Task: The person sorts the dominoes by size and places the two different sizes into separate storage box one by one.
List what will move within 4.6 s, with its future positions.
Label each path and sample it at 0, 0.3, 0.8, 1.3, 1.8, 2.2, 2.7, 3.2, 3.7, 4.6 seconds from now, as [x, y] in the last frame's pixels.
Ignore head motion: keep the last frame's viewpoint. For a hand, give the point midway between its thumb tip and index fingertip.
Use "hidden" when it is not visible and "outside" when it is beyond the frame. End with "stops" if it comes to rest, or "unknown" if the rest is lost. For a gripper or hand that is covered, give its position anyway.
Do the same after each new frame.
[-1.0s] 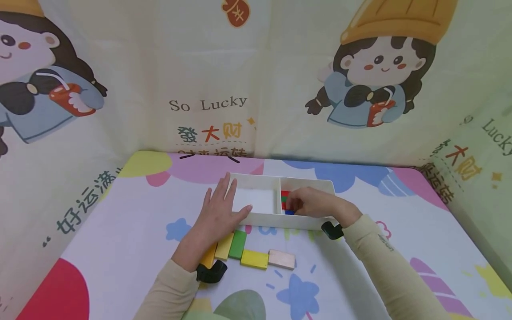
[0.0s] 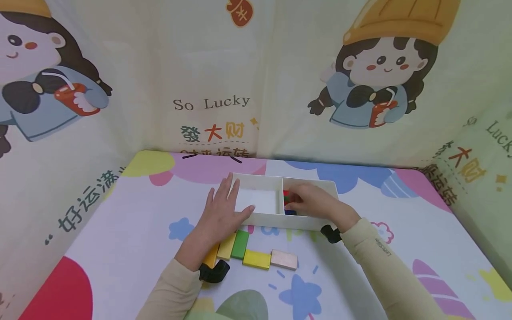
right hand: [288, 208] [302, 205] [324, 209] [330, 201] [327, 203] stops

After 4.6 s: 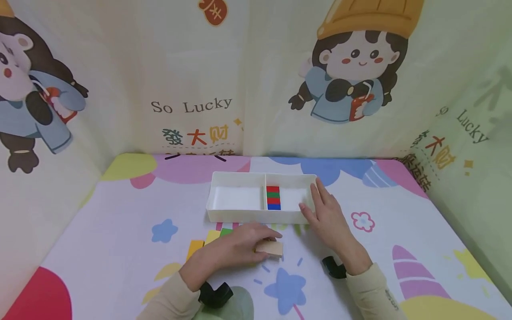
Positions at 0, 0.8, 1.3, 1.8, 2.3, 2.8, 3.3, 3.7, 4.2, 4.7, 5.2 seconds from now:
large natural wood domino: [270, 248] [258, 219] [252, 204] [254, 207] [253, 201] [254, 205] [253, 205] hidden hidden hidden hidden
left hand: [274, 249] [260, 217] [252, 204] [253, 208] [251, 199] [254, 205] [252, 206] [254, 209] [253, 201] [251, 216] [252, 236]

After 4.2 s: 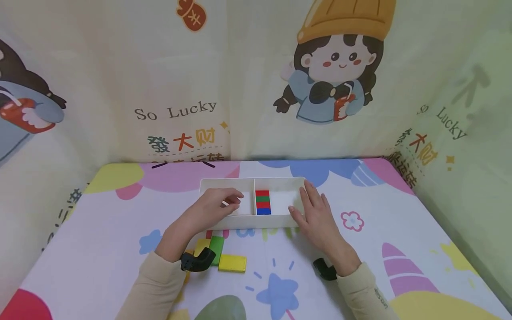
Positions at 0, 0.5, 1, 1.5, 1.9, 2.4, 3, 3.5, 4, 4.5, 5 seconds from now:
large green domino: [215, 250] [215, 250] [215, 250] [215, 250] [215, 250] [213, 246] [222, 250] [229, 246] [232, 246] stops
left hand: [240, 205] [237, 221] [238, 240] [235, 253] [227, 250] [226, 254] [234, 253] [241, 248] [239, 249] [238, 246] [233, 245]

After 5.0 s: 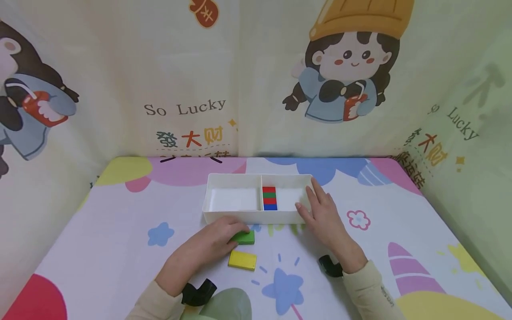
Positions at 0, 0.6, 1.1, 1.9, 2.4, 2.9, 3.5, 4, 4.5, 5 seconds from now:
large green domino: [243, 237] [251, 236] [251, 238] [256, 235] [255, 226] [250, 220] [238, 217] [239, 208] [244, 200] [249, 207]
left hand: [242, 240] [249, 240] [250, 242] [255, 242] [252, 235] [247, 227] [236, 225] [237, 213] [241, 205] [247, 210]

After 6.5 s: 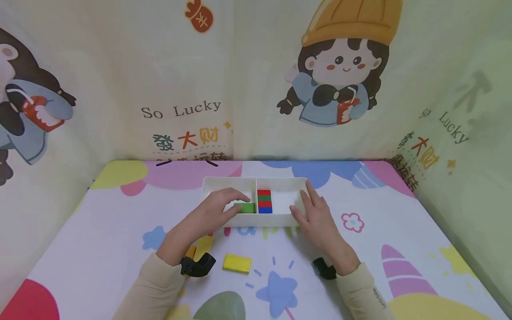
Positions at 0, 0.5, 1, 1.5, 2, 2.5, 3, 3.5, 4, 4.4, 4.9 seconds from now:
large bright yellow domino: [237, 263] [237, 263] [237, 263] [237, 263] [237, 263] [240, 263] [244, 249] [245, 246] stops
left hand: [244, 207] [241, 222] [245, 239] [242, 245] [247, 258] [248, 269] [250, 255] [251, 249] [244, 251] [245, 251] [247, 247]

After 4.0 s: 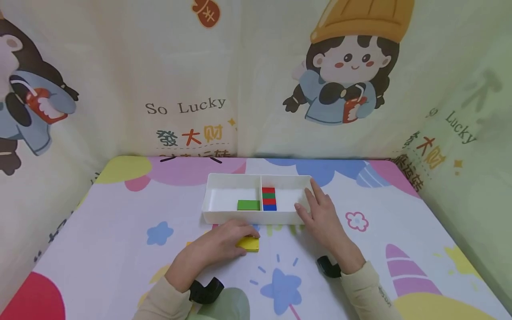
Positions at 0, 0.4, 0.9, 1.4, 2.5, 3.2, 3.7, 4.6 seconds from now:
large bright yellow domino: [249, 244] [248, 244] [251, 241] [256, 245] [253, 227] [245, 206] [241, 196] [244, 197]
left hand: [250, 248] [250, 248] [253, 245] [255, 246] [252, 232] [244, 211] [241, 200] [245, 198]

